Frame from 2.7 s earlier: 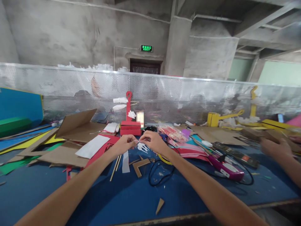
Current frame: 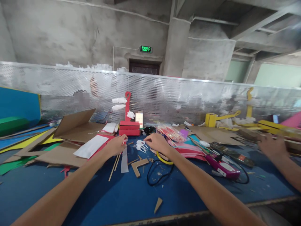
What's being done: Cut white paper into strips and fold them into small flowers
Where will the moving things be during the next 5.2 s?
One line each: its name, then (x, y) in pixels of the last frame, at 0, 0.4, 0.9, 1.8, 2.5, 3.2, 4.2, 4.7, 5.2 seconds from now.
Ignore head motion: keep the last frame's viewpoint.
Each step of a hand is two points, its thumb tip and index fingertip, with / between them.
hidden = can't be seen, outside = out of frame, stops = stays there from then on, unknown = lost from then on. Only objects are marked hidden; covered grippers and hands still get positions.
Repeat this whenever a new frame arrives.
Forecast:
white paper strip: (124, 159) (126, 158) (128, 153) (134, 140) (137, 145) (136, 146) (141, 139) (133, 143) (132, 145)
left hand: (126, 145)/(128, 140) (127, 144)/(128, 145) (135, 138)/(132, 142) (131, 135)/(131, 136) (136, 145)/(135, 145) (137, 149)/(134, 151) (138, 145)/(140, 143) (135, 137)/(133, 137) (134, 138)/(136, 137)
right hand: (147, 141)/(144, 141) (146, 145)/(148, 147) (132, 152)/(131, 144) (138, 143)/(137, 141) (137, 153)/(135, 146) (138, 145)/(135, 147) (138, 141)/(141, 147) (137, 143)/(136, 141) (135, 145)/(135, 146)

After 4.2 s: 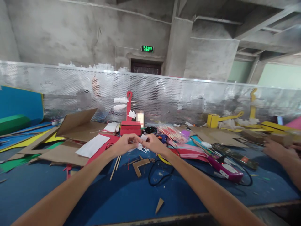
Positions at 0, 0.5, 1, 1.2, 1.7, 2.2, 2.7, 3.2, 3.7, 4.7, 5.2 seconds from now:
white paper strip: (143, 139) (135, 143) (134, 145) (135, 146) (138, 146) (137, 142) (138, 144) (137, 145) (140, 144) (138, 141) (138, 142)
left hand: (140, 145)/(141, 143) (137, 137)/(135, 137) (136, 138)/(137, 137) (136, 139)/(138, 138) (136, 141)/(140, 136) (133, 139)/(137, 136) (137, 143)/(136, 144) (132, 146)/(138, 146) (138, 144)/(136, 147) (139, 142)/(138, 145) (139, 143)/(138, 145)
right hand: (140, 141)/(143, 147) (138, 143)/(137, 141) (137, 145)/(137, 146) (135, 146)/(136, 146) (138, 146)/(140, 148) (139, 143)/(139, 144) (140, 145)/(140, 145) (140, 145)/(140, 144) (139, 153)/(137, 142) (139, 142)/(138, 142) (140, 142)/(140, 144)

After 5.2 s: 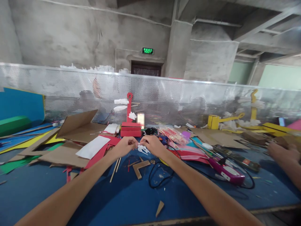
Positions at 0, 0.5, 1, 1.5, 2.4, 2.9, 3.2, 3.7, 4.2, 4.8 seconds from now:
right hand: (140, 143)/(141, 145) (140, 142)/(140, 142) (140, 139)/(142, 146) (140, 142)/(140, 143) (140, 143)/(139, 143) (140, 141)/(140, 143) (141, 141)/(142, 145) (141, 142)/(140, 140) (142, 138)/(147, 147) (140, 143)/(139, 144)

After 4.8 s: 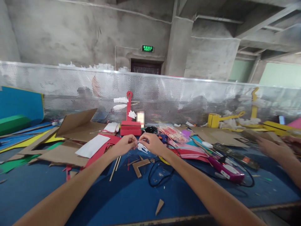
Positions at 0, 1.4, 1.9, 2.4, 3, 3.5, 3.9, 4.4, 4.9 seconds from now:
white paper sheet: (93, 146) (93, 146) (98, 147) (101, 141) (135, 140) (134, 138) (132, 138) (132, 138) (129, 137)
yellow-handled scissors: (164, 160) (164, 160) (164, 160) (164, 160) (164, 160) (164, 160) (164, 160) (166, 155) (165, 134)
left hand: (139, 142)/(137, 144) (136, 144)/(135, 145) (102, 140)/(102, 134) (105, 136)/(105, 127) (135, 137)/(140, 134) (134, 139)/(139, 137) (133, 140)/(137, 137) (133, 141)/(135, 136) (132, 138)/(136, 134)
right hand: (139, 141)/(139, 142) (144, 145)/(143, 146) (146, 147)/(146, 148) (145, 144)/(146, 147) (139, 140)/(140, 141) (145, 137)/(145, 137) (161, 154)/(162, 148) (163, 158)/(166, 153) (160, 136)/(162, 136)

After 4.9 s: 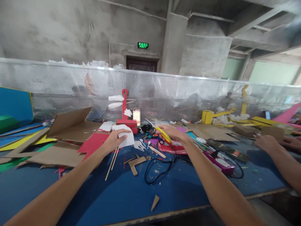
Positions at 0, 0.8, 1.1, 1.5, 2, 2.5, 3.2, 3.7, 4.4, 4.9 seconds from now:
white paper sheet: (123, 135) (109, 123) (111, 124) (112, 124) (112, 123) (112, 124) (111, 124) (113, 123) (115, 124) (115, 124)
yellow-handled scissors: (159, 131) (139, 137) (136, 139) stops
left hand: (127, 136)/(131, 132) (118, 125)/(115, 117) (121, 126)/(118, 117) (122, 127)/(119, 118) (122, 128)/(120, 118) (122, 128)/(120, 118) (118, 125)/(118, 118) (120, 127)/(120, 117) (123, 128)/(121, 118) (123, 128)/(121, 118)
right hand: (156, 134)/(157, 134) (143, 142)/(140, 138) (140, 143)/(138, 140) (138, 143)/(138, 141) stops

